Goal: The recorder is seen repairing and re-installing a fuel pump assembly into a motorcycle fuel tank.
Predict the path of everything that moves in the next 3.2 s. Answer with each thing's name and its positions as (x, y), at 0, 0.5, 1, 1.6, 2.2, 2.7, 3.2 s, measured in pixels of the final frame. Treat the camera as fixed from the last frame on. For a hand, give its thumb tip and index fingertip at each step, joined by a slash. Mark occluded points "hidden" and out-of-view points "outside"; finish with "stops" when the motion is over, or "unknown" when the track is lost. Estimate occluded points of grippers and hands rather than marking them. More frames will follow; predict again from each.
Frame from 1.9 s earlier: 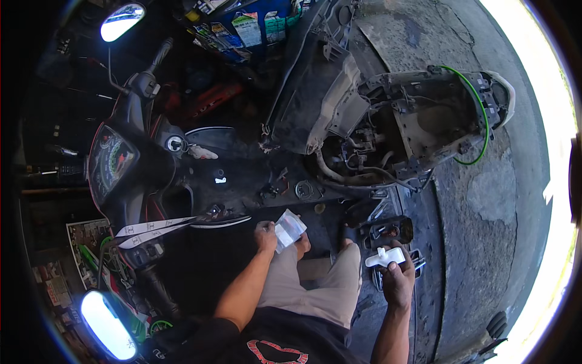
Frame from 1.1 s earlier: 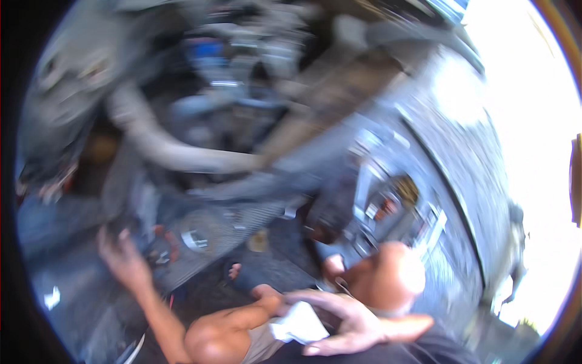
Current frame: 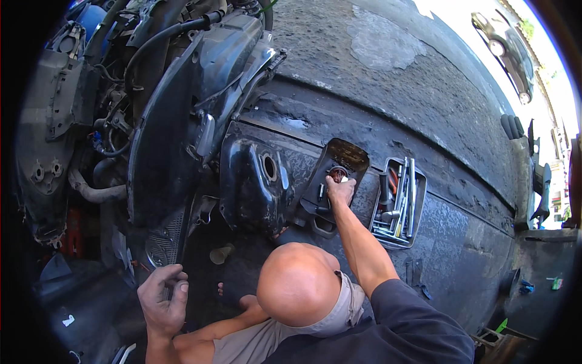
white fuel strainer filter: (345, 180) (359, 171) (271, 251) (189, 294) (186, 276) (199, 263) (181, 291)
orange and white fuel pump assembly: (337, 176) (342, 165) (223, 226) (210, 317) (202, 291) (211, 288) (228, 284)
left hand: (184, 283)/(177, 268) (180, 284)/(173, 266) (157, 292)/(190, 259) outside/(177, 317) (225, 323)/(174, 319) (206, 318)/(167, 298) (223, 319)/(199, 279)
right hand: (329, 177)/(349, 181) (340, 163)/(359, 168) (267, 269)/(220, 228) (153, 271)/(168, 263) (163, 247)/(167, 250) (188, 219)/(173, 243) (164, 297)/(169, 254)

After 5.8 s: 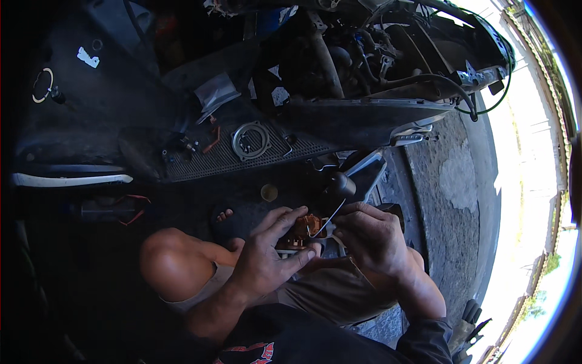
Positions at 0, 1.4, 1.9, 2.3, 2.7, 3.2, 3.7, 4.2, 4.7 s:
white fuel strainer filter: (335, 233) (353, 230) (348, 230) (339, 236) (337, 221) (332, 229) (319, 265) (323, 280) (311, 272)
orange and white fuel pump assembly: (302, 234) (297, 234) (297, 234) (297, 238) (294, 240) (297, 243) (286, 263) (287, 278) (281, 275)
left hand: (310, 253)/(304, 206) (300, 265)/(287, 210) (298, 263)/(291, 207) (300, 260)/(294, 205) (303, 264)/(288, 202) (304, 262)/(289, 211) (294, 273)/(286, 259) (298, 289)/(298, 270) (297, 290)/(296, 265)
right hand: (339, 234)/(337, 223) (372, 221)/(360, 212) (368, 219)/(353, 212) (363, 228)/(348, 223) (339, 237)/(338, 223) (339, 242)/(335, 231) (323, 256)/(317, 249) (321, 274)/(318, 268) (316, 274)/(316, 264)

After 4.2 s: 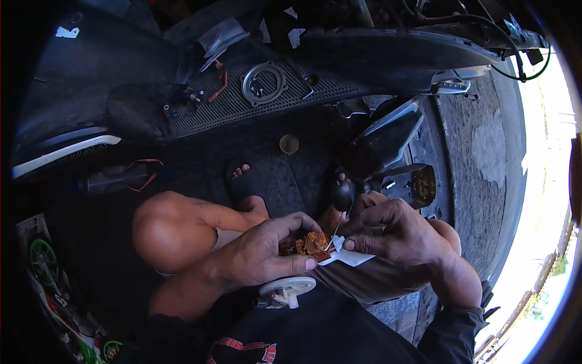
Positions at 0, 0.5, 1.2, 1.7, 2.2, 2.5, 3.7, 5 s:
white fuel strainer filter: (347, 255) (334, 243) (340, 263) (343, 274) (342, 278) (390, 288) (359, 288) hidden
orange and white fuel pump assembly: (305, 249) (298, 245) (295, 251) (295, 261) (294, 260) (302, 290) (304, 300) (298, 293)
left hand: (317, 265)/(320, 239) (316, 265)/(317, 234) (315, 266)/(314, 249) (312, 279)/(319, 255) (301, 275)/(317, 252) (330, 283)/(349, 249) (349, 289)/(366, 243) (341, 270)/(360, 225)
right hand: (346, 247)/(343, 239) (341, 246)/(341, 234) (333, 255)/(333, 247) (336, 263)/(330, 257) (334, 256)/(341, 252) (338, 280)/(297, 238) (395, 297)/(314, 235) (366, 291)/(302, 229)

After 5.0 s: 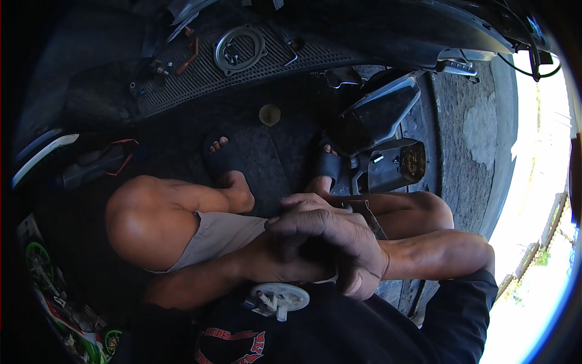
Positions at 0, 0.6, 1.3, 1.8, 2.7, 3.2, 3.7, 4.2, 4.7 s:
white fuel strainer filter: hidden (350, 269) (340, 262) (336, 264) (337, 260) (332, 254) (334, 262) (354, 255) (325, 213)
orange and white fuel pump assembly: (279, 295) (294, 250) (279, 232) (281, 231) (280, 235) (269, 229) (270, 237) (288, 241) (251, 229)
left hand: (326, 262)/(347, 212) (198, 200)/(246, 185) (250, 270)/(256, 152) (273, 270)/(258, 143) (261, 282)/(259, 182) (265, 281)/(205, 172) (237, 269)/(229, 176) (254, 302)/(202, 191) (257, 298)/(183, 270)
right hand: (355, 303)/(281, 227) (400, 164)/(298, 197) (412, 146)/(301, 183) (406, 148)/(308, 180) (387, 173)/(296, 193) (397, 165)/(292, 172) (388, 146)/(274, 168) (395, 113)/(282, 138) (343, 245)/(299, 188)

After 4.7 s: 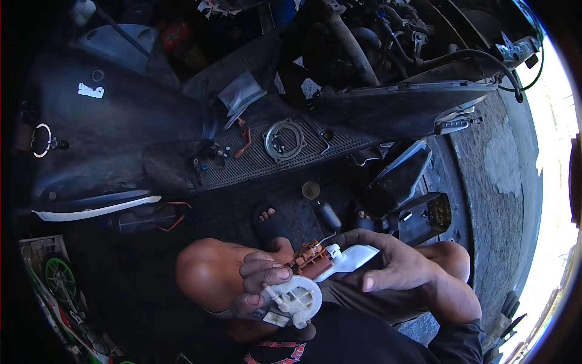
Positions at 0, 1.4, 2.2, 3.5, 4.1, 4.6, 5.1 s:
white fuel strainer filter: (353, 258) (369, 253) (361, 229) (326, 231) (284, 211) (330, 223) (336, 221)
orange and white fuel pump assembly: (305, 271) (335, 277) (332, 260) (302, 277) (278, 257) (313, 262) (324, 261)
orange plastic retaining bracket: (246, 140) (246, 140) (246, 140) (246, 140) (242, 143) (322, 253) (348, 228)
left hand: (305, 320)/(262, 291) (338, 289)/(335, 250) (337, 274)/(327, 235) (307, 293)/(290, 249) (289, 270)/(269, 237) (319, 274)/(301, 241) (324, 267)/(308, 238)
right hand: (364, 277)/(336, 246) (375, 266)/(376, 222) (422, 202)/(415, 194) (330, 157)/(320, 147) (248, 145)/(254, 130) (347, 255)/(340, 233) (358, 255)/(346, 245)

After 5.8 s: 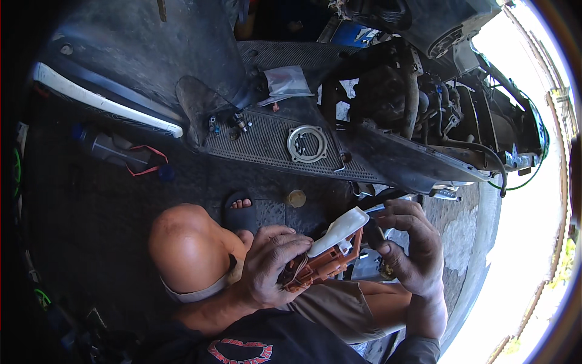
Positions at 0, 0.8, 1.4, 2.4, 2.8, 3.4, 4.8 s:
white fuel strainer filter: (339, 230) (345, 239) (336, 221) (326, 205) (339, 231) (359, 214) (427, 192)
orange and white fuel pump assembly: (316, 268) (320, 273) (307, 253) (284, 242) (288, 269) (331, 240) (398, 193)
orange plastic retaining bracket: (356, 244) (355, 261) (339, 229) (310, 207) (323, 238) hidden (440, 188)
left hand: (316, 272)/(307, 242) (316, 276)/(318, 239) (312, 270)/(308, 226) (272, 253)/(297, 218) (267, 276)/(305, 242) (319, 247)/(342, 229) (403, 193)/(404, 166)
right hand: (375, 244)/(382, 223) (363, 251)/(353, 242) (395, 216)/(391, 208) (378, 219)/(371, 236) (430, 252)/(432, 245) (333, 276)/(327, 277) (344, 237)/(339, 236)

